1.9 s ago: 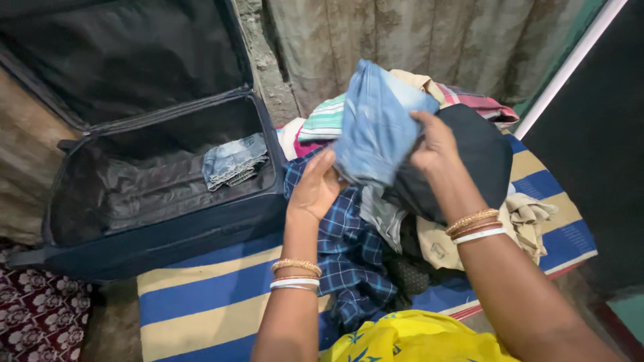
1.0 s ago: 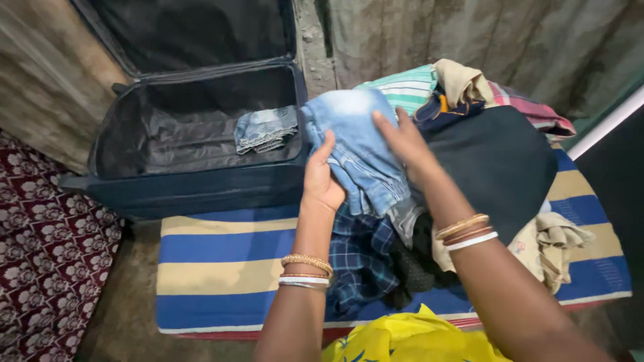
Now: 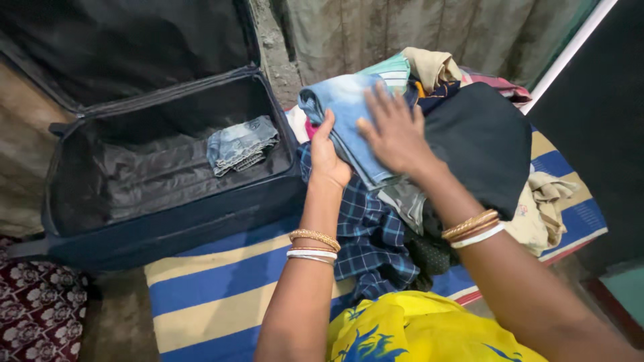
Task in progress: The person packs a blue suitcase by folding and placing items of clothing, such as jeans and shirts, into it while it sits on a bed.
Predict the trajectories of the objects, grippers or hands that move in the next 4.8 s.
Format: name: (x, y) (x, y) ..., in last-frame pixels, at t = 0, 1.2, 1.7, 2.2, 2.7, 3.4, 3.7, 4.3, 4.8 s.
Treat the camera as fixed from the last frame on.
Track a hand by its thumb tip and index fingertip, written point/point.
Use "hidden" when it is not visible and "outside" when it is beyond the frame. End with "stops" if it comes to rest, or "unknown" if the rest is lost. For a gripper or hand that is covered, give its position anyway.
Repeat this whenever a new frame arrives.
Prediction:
light blue faded jeans: (347, 121) (254, 129) (238, 122) (257, 164) (256, 166) (257, 160) stops
navy top with orange trim: (431, 96) (431, 96) (431, 96) (431, 96) (431, 96) (431, 96) (431, 96) (431, 96) (402, 100)
left hand: (330, 108)/(346, 99) (257, 129)/(257, 113) (243, 131)/(237, 118) (256, 169)/(256, 162) (263, 193)/(250, 159) (259, 156)/(238, 135) (272, 140)/(254, 117) (336, 134)/(322, 112) (385, 107)/(386, 108)
right hand: (357, 126)/(372, 87) (291, 145)/(299, 114) (267, 131)/(274, 110) (278, 172)/(289, 158) (280, 202)/(273, 168) (259, 170)/(268, 146) (268, 155)/(278, 129) (349, 139)/(358, 124) (405, 118)/(410, 100)

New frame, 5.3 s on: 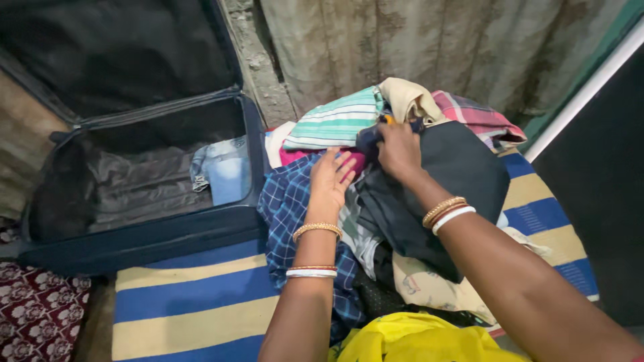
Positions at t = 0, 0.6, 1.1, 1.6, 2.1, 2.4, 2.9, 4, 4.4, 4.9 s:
navy top with orange trim: (377, 134) (355, 145) (334, 157) (332, 167) (325, 157) (342, 138) (342, 121) (333, 153) (334, 130) (337, 123)
left hand: (333, 148)/(338, 147) (316, 129)/(328, 126) (321, 136)/(321, 125) (327, 99)/(321, 102) (295, 82)/(302, 83) (325, 101)/(288, 86) (271, 85)/(282, 80) (270, 107)/(281, 116) (271, 111)/(247, 81) (261, 108)/(258, 114)
right hand: (378, 145)/(380, 131) (360, 97)/(352, 96) (324, 152)/(318, 96) (333, 107)/(337, 93) (337, 86)/(337, 80) (340, 49)/(343, 50) (393, 14)/(394, 20) (371, 106)/(370, 105) (384, 97)/(406, 42) (394, 89)/(408, 84)

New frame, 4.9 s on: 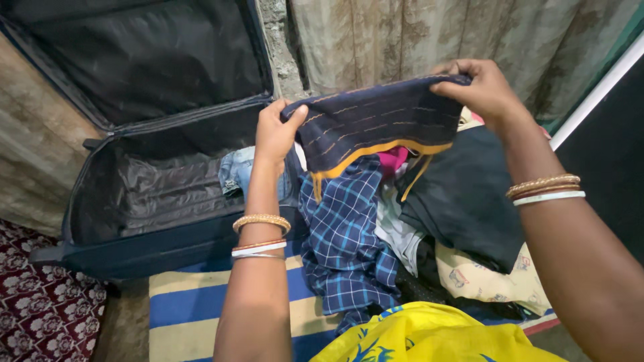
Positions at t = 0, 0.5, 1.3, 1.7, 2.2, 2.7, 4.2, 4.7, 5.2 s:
navy top with orange trim: (377, 123) (380, 134) (386, 143) (377, 147) (361, 144) (373, 145) (356, 142) (382, 153) (300, 157)
left hand: (306, 109)/(302, 114) (354, 101)/(352, 112) (366, 138)/(355, 114) (360, 129)/(350, 113) (348, 125)/(332, 115) (335, 129)/(353, 119) (331, 140)/(348, 128) (355, 144)/(367, 137) (289, 158)/(286, 144)
right hand: (437, 89)/(450, 84) (370, 93)/(380, 93) (395, 118)/(385, 100) (390, 111)/(383, 89) (397, 116)/(399, 102) (381, 83)/(378, 76) (368, 119)/(357, 97) (401, 127)/(388, 136) (354, 142)/(333, 159)

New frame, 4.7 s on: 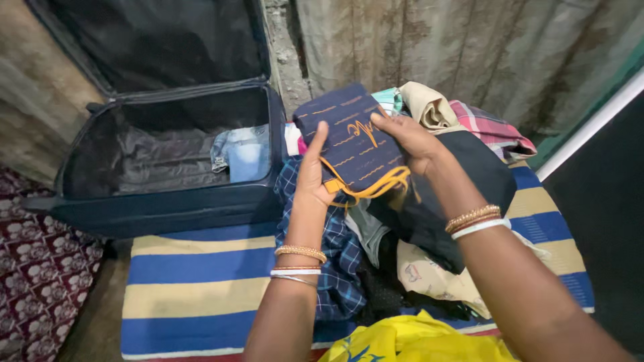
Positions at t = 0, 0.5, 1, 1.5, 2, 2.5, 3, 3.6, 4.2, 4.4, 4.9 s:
navy top with orange trim: (349, 139) (267, 133) (168, 132) (185, 126) (219, 173) (220, 196) (221, 198) (217, 179) stops
left hand: (326, 127)/(341, 123) (258, 133)/(259, 121) (179, 146)/(173, 126) (140, 127)/(152, 115) (201, 183)/(205, 176) (203, 205)/(195, 182) (215, 214)/(214, 188) (236, 137)/(235, 133) (315, 134)/(318, 140) (373, 116)/(373, 122) (435, 101)/(426, 100)
right hand: (374, 116)/(364, 125) (325, 126)/(306, 141) (224, 132)/(217, 129) (243, 121)/(241, 115) (243, 163)/(243, 153) (242, 184)/(251, 166) (247, 204)/(245, 199) (247, 144)/(251, 144) (328, 141)/(329, 142) (381, 123)/(380, 124) (439, 120)/(443, 115)

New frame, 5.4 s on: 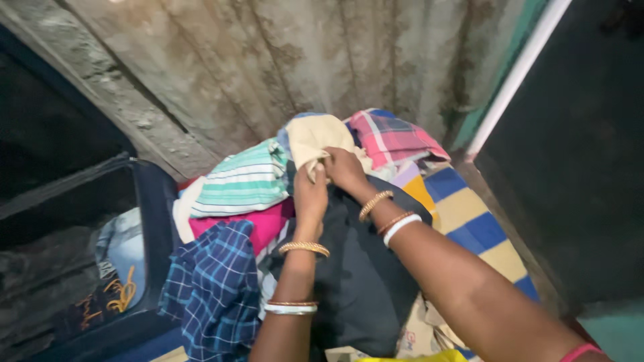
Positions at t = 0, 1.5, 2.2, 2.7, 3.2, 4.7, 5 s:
beige shirt: (320, 141) (263, 226) (252, 226) (284, 262) (246, 250) (265, 330) (265, 350)
left hand: (320, 166)/(318, 163) (175, 256)/(145, 210) (135, 231)/(149, 209) (204, 329)/(194, 275) (99, 260)/(127, 235) outside outside
right hand: (326, 159)/(324, 149) (227, 193)/(227, 176) (134, 343)/(158, 216) (182, 261)/(179, 244) outside/(152, 295) outside outside

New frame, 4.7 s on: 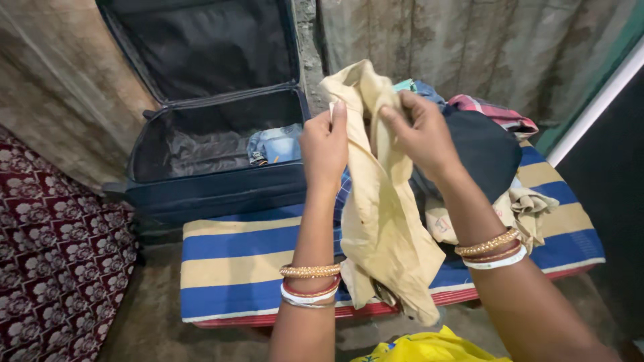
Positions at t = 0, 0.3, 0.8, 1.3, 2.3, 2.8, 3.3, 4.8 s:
beige shirt: (382, 191) (380, 201) (385, 193) (383, 158) (355, 172) (347, 163) (396, 143) (414, 175)
left hand: (341, 101)/(342, 125) (339, 96)/(350, 111) (374, 110)/(372, 102) (360, 33)/(372, 27) (315, 51)/(355, 51) (291, 41)/(343, 17) (368, 114)/(358, 95) (383, 106)/(399, 102)
right hand: (382, 109)/(379, 111) (356, 152)/(359, 112) (380, 129)/(374, 109) (386, 113)/(370, 110) (350, 142)/(336, 111) (359, 153)/(354, 135) (370, 74)/(373, 56) (439, 91)/(464, 50)

